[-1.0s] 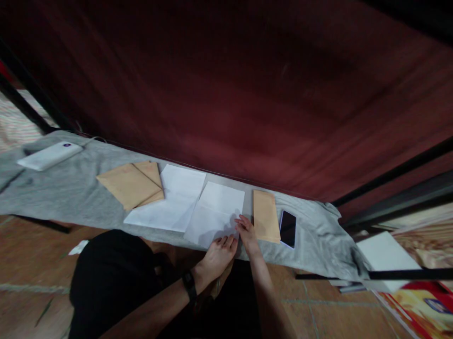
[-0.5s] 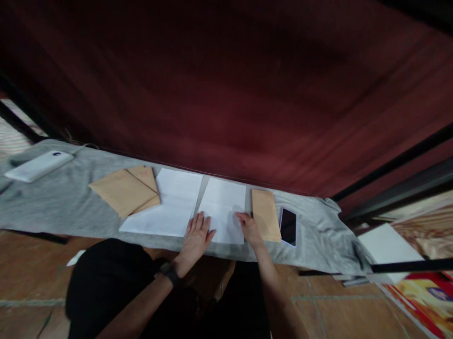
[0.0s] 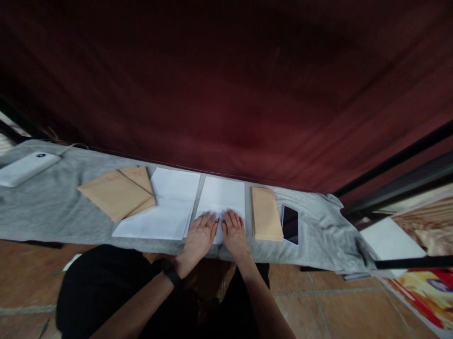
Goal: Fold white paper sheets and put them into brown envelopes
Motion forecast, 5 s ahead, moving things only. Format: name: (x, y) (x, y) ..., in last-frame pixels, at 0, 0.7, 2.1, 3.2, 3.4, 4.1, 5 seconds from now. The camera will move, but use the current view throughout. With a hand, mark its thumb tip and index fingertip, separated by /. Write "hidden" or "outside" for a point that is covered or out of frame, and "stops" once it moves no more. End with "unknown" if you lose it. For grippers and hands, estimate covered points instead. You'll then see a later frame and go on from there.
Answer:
white paper sheet: (220, 209) (219, 210) (220, 210) (220, 212) (223, 206) (223, 200) (221, 202)
left hand: (216, 226)/(216, 216) (217, 195)/(212, 186) (211, 246)/(212, 226) (192, 230)/(201, 228) (200, 217)/(199, 221) (200, 205)/(197, 208) (211, 214)/(215, 205)
right hand: (226, 226)/(225, 215) (221, 228)/(224, 214) (228, 242)/(232, 226) (246, 239)/(242, 235) (245, 229)/(243, 229) (244, 210)/(244, 210) (242, 211)/(243, 205)

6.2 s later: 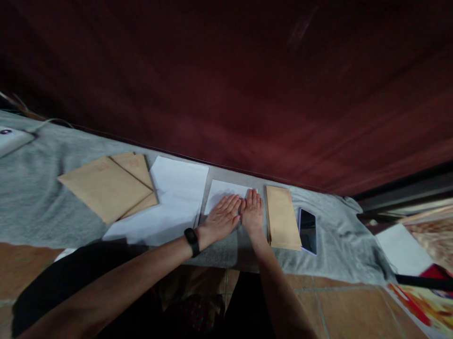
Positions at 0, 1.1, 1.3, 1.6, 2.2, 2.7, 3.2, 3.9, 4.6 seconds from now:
left hand: (237, 218)/(240, 202) (232, 203)/(232, 190) (230, 203)/(232, 190) (232, 204)/(232, 190) (231, 207)/(231, 193) (224, 215)/(226, 201) (222, 228)/(228, 210) unknown
right hand: (244, 203)/(250, 192) (234, 197)/(234, 188) (233, 198)/(233, 190) (236, 199)/(238, 189) (239, 201)/(245, 190) (240, 202)/(247, 191) (241, 202)/(247, 191) (236, 200)/(240, 188) (238, 217)/(241, 204)

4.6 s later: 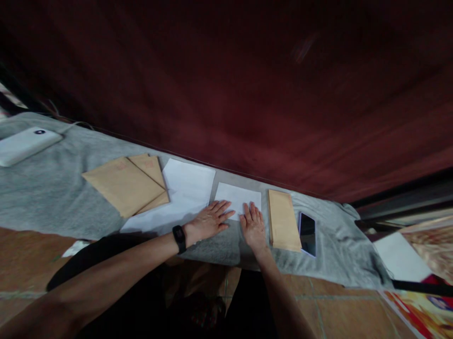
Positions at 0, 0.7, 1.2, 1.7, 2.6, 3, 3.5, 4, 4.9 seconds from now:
white paper sheet: (237, 203) (237, 202) (238, 199) (247, 198) (240, 213) stops
left hand: (226, 227)/(234, 213) (210, 215)/(225, 209) (221, 211)/(230, 207) (230, 202)/(217, 186) (223, 204)/(223, 181) (220, 207)/(226, 187) (218, 209)/(226, 191) (237, 226)/(243, 212) (236, 228)/(239, 212)
right hand: (242, 217)/(245, 205) (240, 221)/(244, 209) (235, 217)/(234, 203) (259, 207)/(258, 203) (257, 234)/(265, 224) (254, 237)/(258, 225) (238, 218)/(241, 206) (241, 221)/(239, 208) (241, 212)/(243, 200)

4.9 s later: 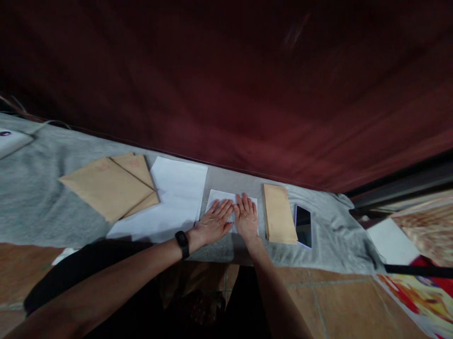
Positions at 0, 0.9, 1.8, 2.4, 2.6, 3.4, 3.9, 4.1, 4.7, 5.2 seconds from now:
left hand: (231, 225)/(234, 208) (232, 214)/(235, 200) (224, 218)/(225, 203) (225, 219)/(227, 205) (228, 224)/(230, 206) (228, 225)/(230, 206) (229, 225)/(230, 206) (227, 224)/(230, 207) (226, 223)/(231, 210) (235, 228)/(239, 212)
right hand: (236, 208)/(238, 197) (239, 211)/(243, 199) (242, 210)/(247, 199) (235, 211)/(240, 199) (240, 213)/(246, 201) (236, 216)/(241, 203) (243, 225)/(252, 212) (244, 232)/(252, 219) (253, 222)/(254, 220) (250, 231)/(249, 233)

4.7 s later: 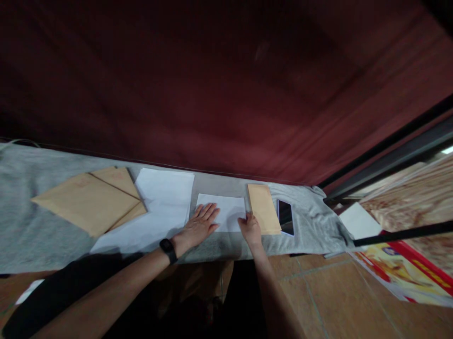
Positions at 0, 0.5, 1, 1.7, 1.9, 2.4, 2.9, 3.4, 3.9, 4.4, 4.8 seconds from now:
white paper sheet: (221, 213) (221, 217) (221, 216) (224, 217) (229, 218) (226, 228) (221, 230) (223, 227) (222, 229) (222, 223) (223, 215)
left hand: (216, 225)/(219, 212) (224, 227)/(227, 213) (217, 212)/(215, 199) (219, 242)/(221, 224) (217, 245)/(227, 230) (204, 241)/(217, 238) (197, 254)/(218, 242) (203, 253)/(218, 240) (201, 251)/(218, 239) (196, 246)/(215, 233) (207, 227)/(210, 221)
right hand: (241, 221)/(242, 218) (238, 229)/(238, 231) (235, 230)/(237, 233) (237, 235)/(238, 236) (233, 244)/(232, 241) (245, 253)/(244, 240) (247, 254)/(235, 241) (247, 250)/(234, 234) (249, 249)/(234, 238) (248, 245)/(235, 234) (242, 228)/(238, 225)

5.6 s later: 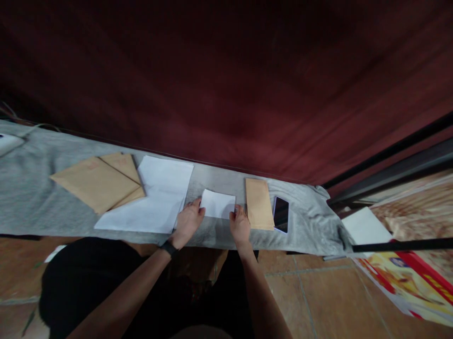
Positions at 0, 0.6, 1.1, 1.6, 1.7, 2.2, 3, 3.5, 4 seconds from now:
left hand: (202, 209)/(200, 202) (202, 208)/(200, 203) (202, 209)/(200, 201) (211, 209)/(212, 199) (224, 211)/(225, 200) (213, 208)/(211, 195) (212, 209)/(211, 196) (209, 210)/(204, 196) (204, 202)/(201, 192)
right hand: (233, 213)/(235, 207) (220, 209)/(222, 199) (215, 210)/(219, 198) (222, 211)/(227, 198) (225, 213)/(226, 200) (223, 210)/(227, 198) (217, 209)/(220, 198) (222, 210)/(228, 199) (222, 210)/(229, 199)

